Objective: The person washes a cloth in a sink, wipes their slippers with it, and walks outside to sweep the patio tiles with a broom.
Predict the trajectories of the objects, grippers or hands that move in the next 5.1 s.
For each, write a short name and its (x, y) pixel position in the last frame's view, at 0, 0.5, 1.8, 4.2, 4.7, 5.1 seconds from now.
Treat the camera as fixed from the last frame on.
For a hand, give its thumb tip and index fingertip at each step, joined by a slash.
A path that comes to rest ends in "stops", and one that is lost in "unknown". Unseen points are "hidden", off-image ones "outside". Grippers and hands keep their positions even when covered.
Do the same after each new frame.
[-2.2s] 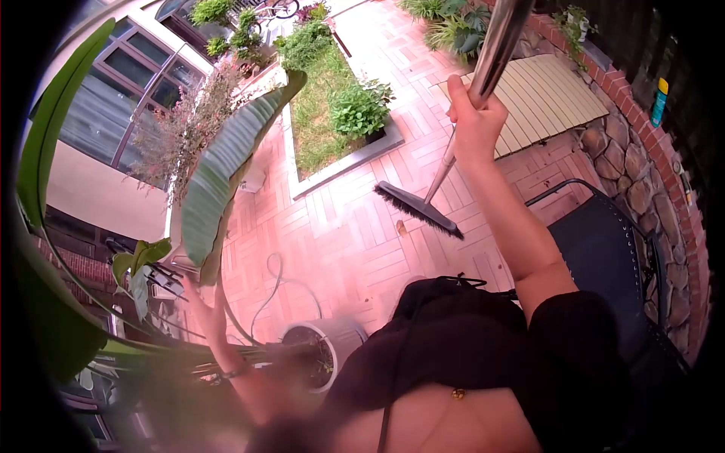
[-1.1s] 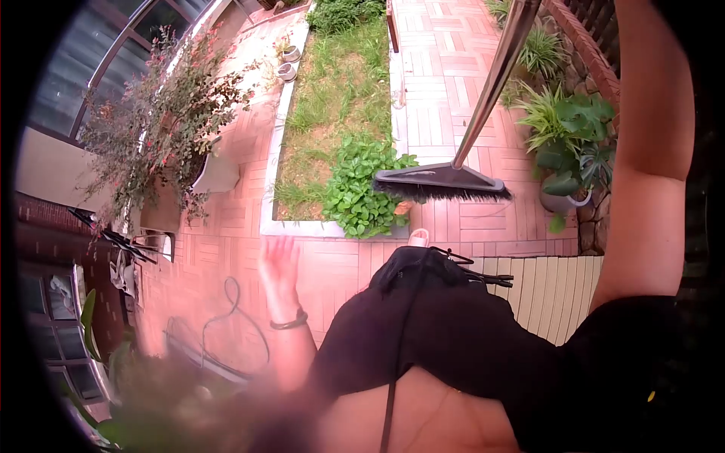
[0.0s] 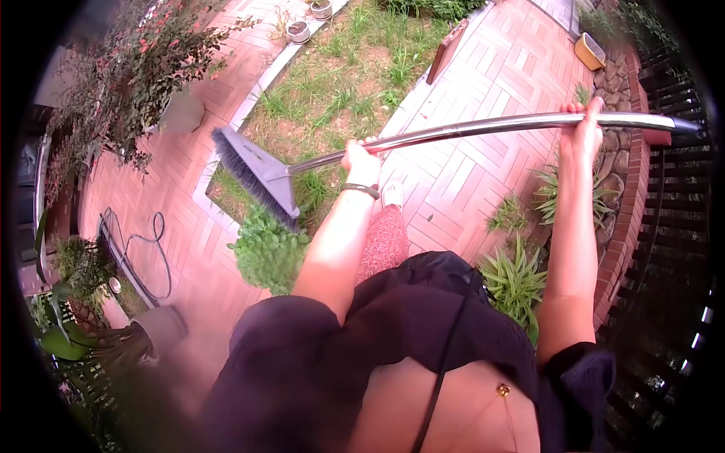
long-handled broom: (436, 134) (340, 39) outside outside (576, 0) (594, 21)
left hand: (354, 142)/(356, 143) (229, 87)/(241, 88) outside outside outside/(582, 1) outside/(582, 2)
right hand: (598, 103)/(584, 109) outside/(416, 8) (347, 22)/(342, 28) unknown

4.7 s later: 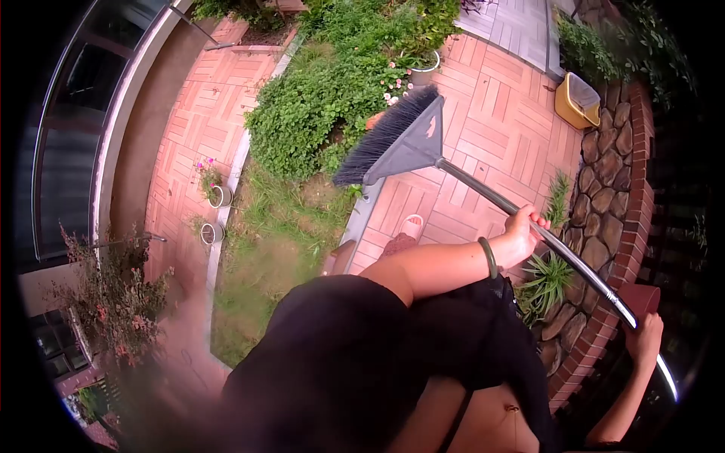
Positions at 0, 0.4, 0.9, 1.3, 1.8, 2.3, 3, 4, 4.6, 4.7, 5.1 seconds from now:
long-handled broom: (515, 212) (572, 182) (586, 104) (586, 36) (561, 14) outside outside outside outside outside outside
left hand: (532, 205)/(531, 215) (551, 148)/(550, 154) (427, 93)/(429, 99) outside/(468, 5) outside outside outside outside outside outside outside
right hand: (629, 329)/(639, 321) (634, 264)/(640, 261) (629, 138)/(635, 135) (616, 53)/(620, 53) (574, 25)/(578, 30) outside outside outside unknown

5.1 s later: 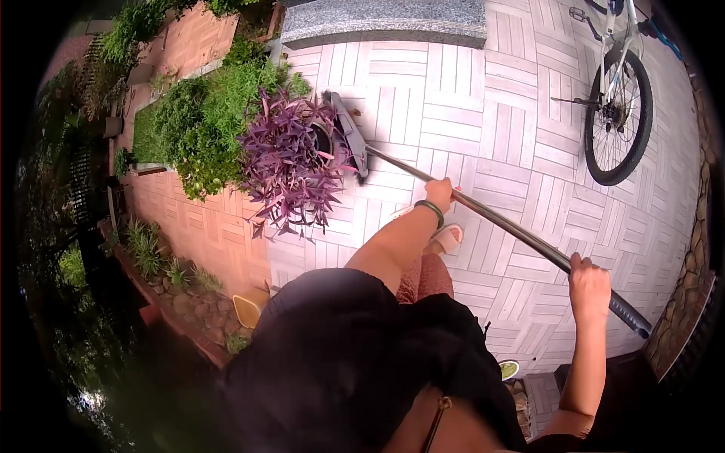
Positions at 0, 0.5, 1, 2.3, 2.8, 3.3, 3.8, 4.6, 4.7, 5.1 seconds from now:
long-handled broom: (476, 206) (526, 203) (400, 14) outside (308, 7) (397, 37) (411, 76) (565, 266) (564, 251) (551, 149)
left hand: (447, 181)/(447, 185) (537, 205)/(526, 205) (402, 27)/(406, 37) (322, 22)/(326, 24) (315, 27)/(316, 32) (432, 45)/(423, 57) (396, 85)/(394, 92) (557, 299)/(546, 279) (558, 280)/(548, 265) (535, 139)/(529, 141)
right hand: (579, 272)/(578, 272) (616, 347)/(630, 334) outside outside outside outside (483, 67)/(501, 56) (528, 435)/(529, 446) (535, 422)/(536, 432) (564, 245)/(568, 262)

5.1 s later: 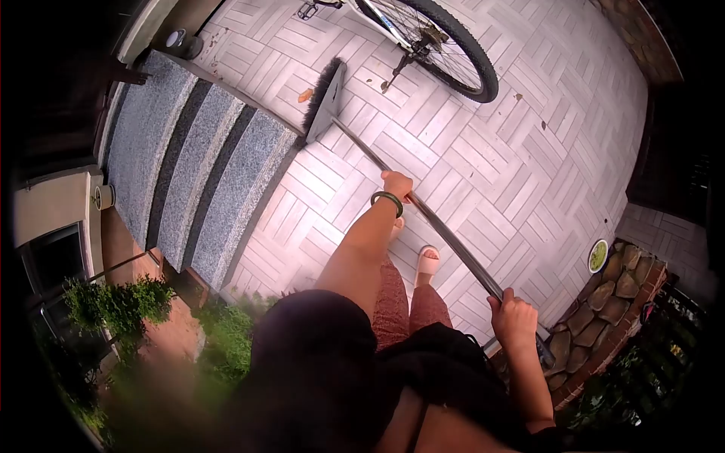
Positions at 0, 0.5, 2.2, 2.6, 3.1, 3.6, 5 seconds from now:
long-handled broom: (421, 207) (490, 263) (523, 278) (422, 189) (233, 60) (183, 40) (383, 198)
left hand: (408, 187)/(407, 193) (502, 285)/(479, 271) (538, 302)/(523, 293) (446, 198)/(450, 200) (250, 66)/(249, 75) (208, 216)/(206, 217) (395, 188)/(393, 189)
right hand: (497, 303)/(513, 306) (535, 424)/(548, 426) (581, 412)/(591, 419) (578, 329)/(599, 323) (322, 135)/(333, 129) (209, 48)/(210, 47) (457, 358)/(474, 364)

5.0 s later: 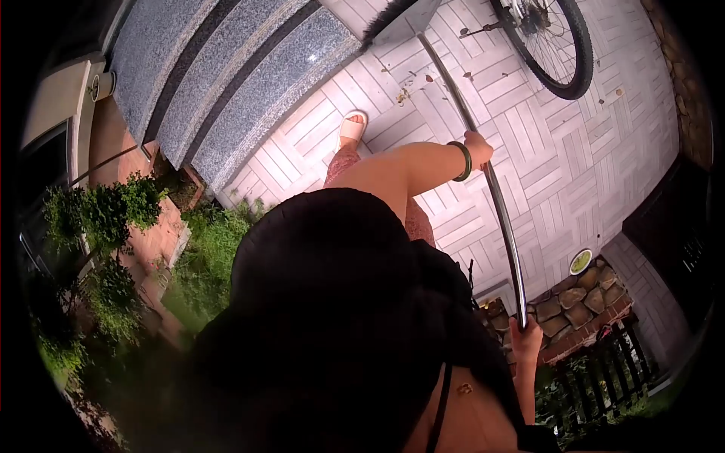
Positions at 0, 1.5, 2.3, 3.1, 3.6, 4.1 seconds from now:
long-handled broom: (481, 153) (493, 294) (488, 248) (590, 286) (595, 288) (642, 250)
left hand: (486, 145)/(479, 144) (501, 283)/(484, 273) (484, 242)/(482, 242) (586, 282)/(584, 274) (589, 273)/(587, 267) (636, 254)/(635, 252)
right hand: (512, 318)/(521, 326) (532, 370)/(538, 370) (524, 319)/(530, 304) (593, 378)/(599, 380) (610, 359)/(615, 360) (653, 341)/(661, 342)

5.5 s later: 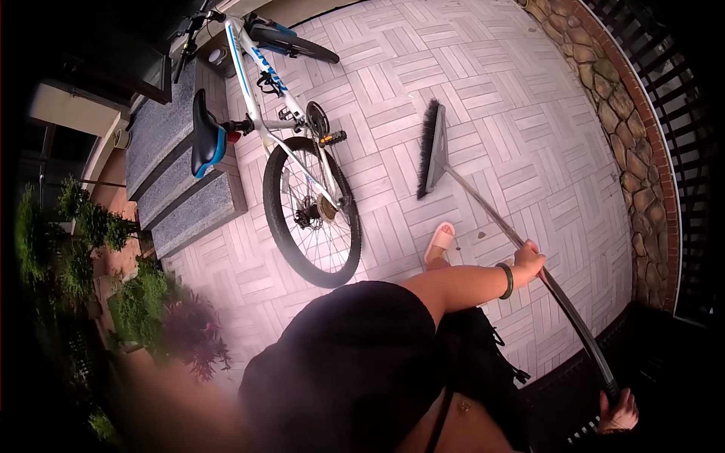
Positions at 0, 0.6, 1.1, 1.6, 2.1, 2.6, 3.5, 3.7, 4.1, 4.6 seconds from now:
long-handled broom: (515, 240) (358, 30) (413, 46) outside outside outside (504, 3) outside outside outside
left hand: (540, 258)/(536, 253) (360, 45)/(357, 46) (441, 46)/(435, 50) outside/(483, 5) outside outside (513, 8)/(512, 12) (523, 4)/(520, 7) outside outside
right hand: (607, 394)/(625, 394) (432, 2)/outside (518, 4)/outside outside outside outside outside outside outside outside

